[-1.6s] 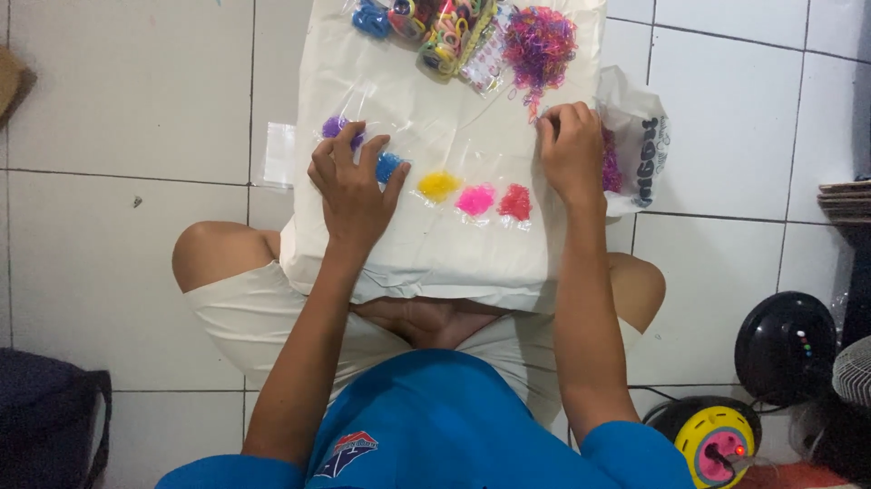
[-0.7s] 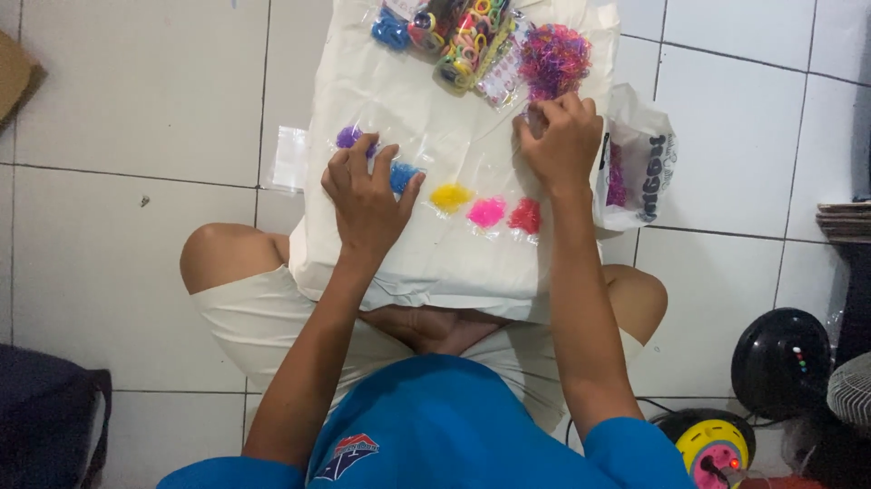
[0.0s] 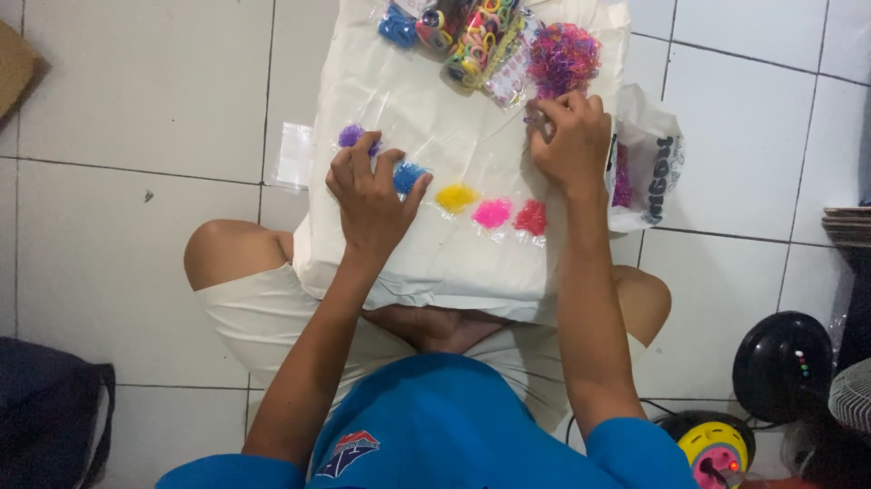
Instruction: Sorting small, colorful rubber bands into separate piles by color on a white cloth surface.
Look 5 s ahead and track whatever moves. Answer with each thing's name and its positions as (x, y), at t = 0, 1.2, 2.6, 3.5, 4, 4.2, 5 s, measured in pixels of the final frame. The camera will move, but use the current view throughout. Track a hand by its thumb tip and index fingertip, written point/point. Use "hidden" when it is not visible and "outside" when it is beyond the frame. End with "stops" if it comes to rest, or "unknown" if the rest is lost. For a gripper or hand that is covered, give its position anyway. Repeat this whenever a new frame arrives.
clear bag of purple rubber bands: (358, 137) (338, 127) (457, 207) (389, 188) (363, 179) stops
left hand: (428, 173)/(401, 156) (350, 132)/(326, 124) (460, 222)/(447, 183) (412, 194)/(399, 178) (379, 173)/(354, 151) (378, 172)/(353, 151) (381, 184)/(356, 163)
right hand: (533, 122)/(534, 110) (559, 153)/(556, 157) (518, 211)/(492, 204) (560, 178)/(556, 154) (550, 128)/(552, 124) (558, 134)/(554, 133) (542, 143)/(556, 122)

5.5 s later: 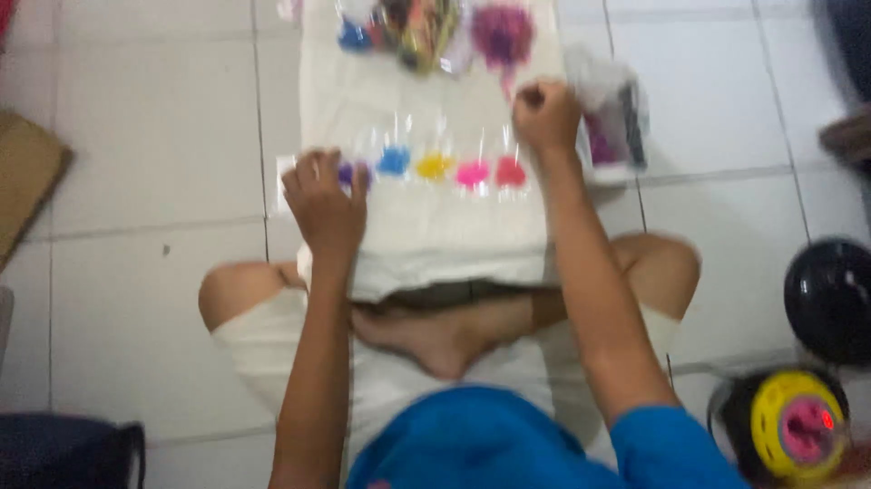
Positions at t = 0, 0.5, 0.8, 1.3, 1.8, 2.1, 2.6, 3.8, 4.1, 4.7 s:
clear bag of blue rubber bands: (393, 159) (393, 159) (393, 159) (393, 159) (400, 154) (406, 93) (463, 109) (414, 103) stops
left hand: (362, 171)/(340, 154) (365, 172)/(340, 154) (362, 167)/(341, 152) (372, 169)/(342, 134) (410, 156)/(393, 142) (418, 94)/(393, 60) (464, 109)/(462, 78) (414, 111)/(394, 74) (412, 105)/(394, 59) (488, 145)/(487, 121)
right hand: (522, 100)/(522, 98) (531, 101)/(529, 93) (513, 108)/(516, 107) (518, 96)/(520, 101) (518, 93)/(516, 103) (529, 87)/(524, 97) (489, 79)/(495, 84) (534, 99)/(533, 92) (524, 91)/(522, 89) (521, 96)/(523, 96)

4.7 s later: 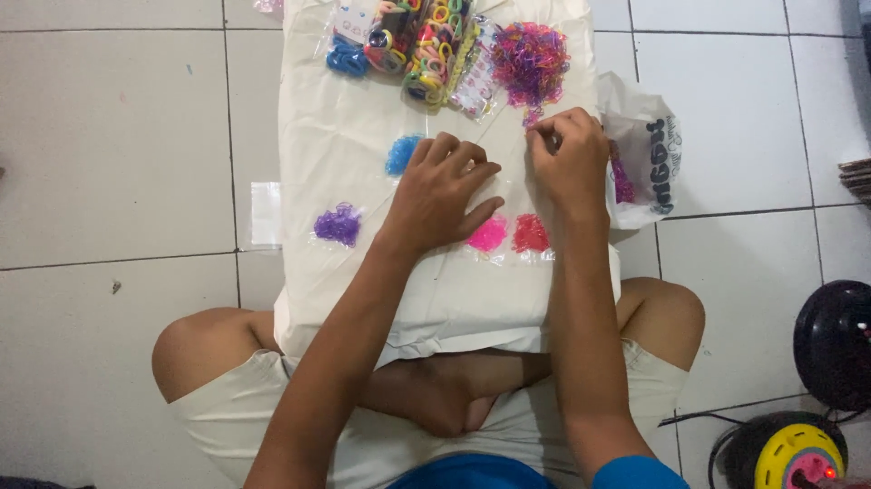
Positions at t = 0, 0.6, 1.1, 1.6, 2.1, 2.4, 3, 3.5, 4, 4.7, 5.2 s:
clear bag of pink rubber bands: (487, 232) (487, 232) (487, 232) (487, 232) (487, 232) (487, 232) (487, 232) (487, 232) (487, 232) (492, 212) (482, 200)
clear bag of red rubber bands: (531, 231) (531, 231) (531, 231) (499, 214) (508, 209) (533, 216) (536, 222) stops
left hand: (496, 195)/(496, 168) (491, 184)/(490, 175) (514, 202)/(518, 193) (517, 166)/(514, 162) (521, 161)/(516, 160) (515, 176)/(513, 172) (544, 199)/(555, 201) (524, 181)/(525, 180) (467, 168)/(476, 156) (496, 176)/(496, 173) (504, 163)/(498, 165)
right hand: (533, 132)/(535, 131) (545, 126)/(540, 130) (547, 134)/(544, 132) (519, 168)/(526, 172) (538, 150)/(526, 175) (571, 137)/(550, 133) (534, 136)/(538, 127) (535, 129)/(538, 128) (542, 129)/(539, 132) (509, 169)/(515, 171) (501, 167)/(504, 178)

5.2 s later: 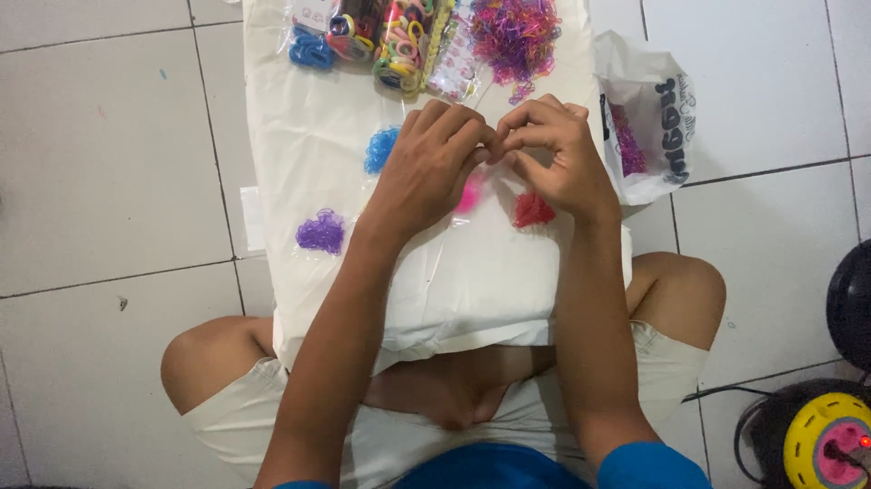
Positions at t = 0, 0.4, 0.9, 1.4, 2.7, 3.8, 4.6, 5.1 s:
clear bag of pink rubber bands: (470, 190) (470, 188) (474, 238) stops
left hand: (492, 148)/(486, 150) (484, 139)/(482, 135) (471, 179)/(468, 178) (469, 142)/(464, 135) (461, 133)/(456, 127) (427, 108)/(424, 93) (394, 133)/(416, 122) (396, 173)/(404, 171)
right hand: (490, 151)/(496, 161) (498, 173)/(495, 168) (571, 118)/(551, 95) (526, 122)/(527, 122) (540, 109)/(540, 119) (469, 216)/(469, 216) (450, 218)/(456, 218) (444, 140)/(447, 142)

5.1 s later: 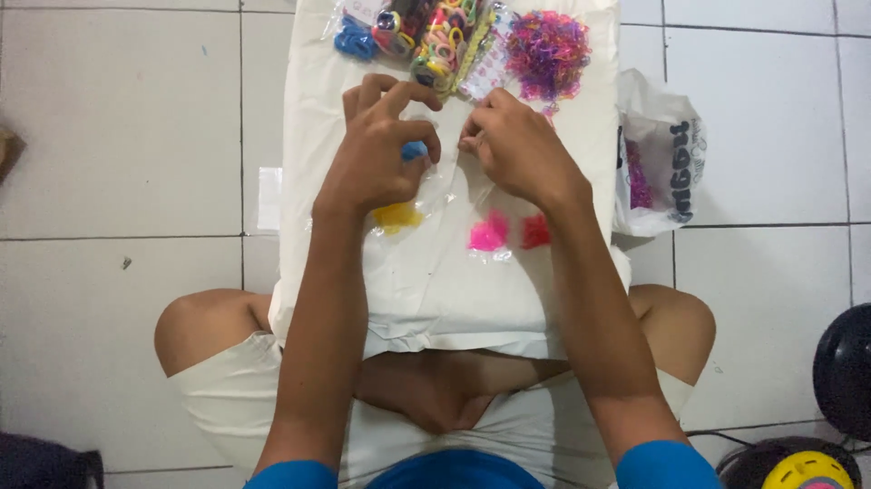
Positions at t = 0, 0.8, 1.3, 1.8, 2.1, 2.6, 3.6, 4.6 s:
clear bag of yellow rubber bands: (399, 213) (414, 204) (424, 200) (430, 194) (439, 187) (442, 188) (434, 195) (434, 195)
small yellow rubber band: (532, 126) (532, 126) (532, 126) (532, 126) (520, 130) (467, 129) hidden hidden
left hand: (421, 165)/(430, 164) (433, 160)/(434, 157) (441, 158)/(439, 151) (442, 153)/(442, 146) (449, 136)/(451, 132) (457, 134)/(458, 131) (448, 116)/(460, 96) (473, 167)/(475, 147)
right hand: (469, 142)/(471, 145) (452, 162)/(462, 162) (457, 155)/(448, 158) (548, 115)/(542, 114) (527, 133)/(526, 125) (470, 131)/(475, 126) (484, 165)/(480, 165) (562, 142)/(563, 125)

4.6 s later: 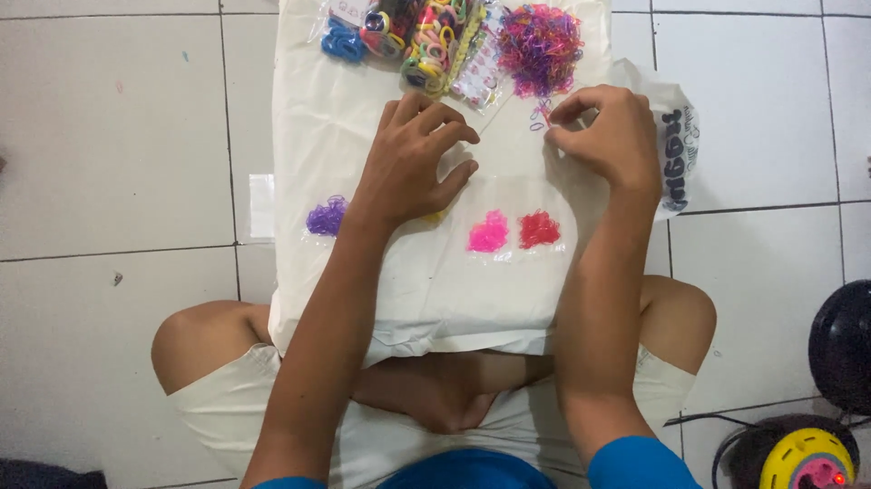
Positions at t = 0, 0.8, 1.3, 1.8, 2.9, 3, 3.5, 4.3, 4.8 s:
clear bag of red rubber bands: (539, 228) (539, 228) (523, 207) (532, 206) (538, 232) stops
small red rubber band: (548, 124) (550, 124) (530, 144) hidden (534, 199) stops
left hand: (469, 163)/(471, 144) (529, 188)/(511, 173) (521, 154)/(521, 157) (521, 153)/(523, 152) (514, 160)/(511, 155) (513, 158)/(510, 153) (513, 159)/(510, 156) (509, 187)/(516, 171) (509, 188)/(517, 170)
right hand: (556, 136)/(557, 119) (556, 130)/(554, 122) (539, 149)/(536, 138) (553, 137)/(532, 127) (564, 113)/(558, 100) (559, 115)/(552, 97) (555, 119)/(555, 109) (554, 103)/(553, 96) (533, 109)/(529, 99)

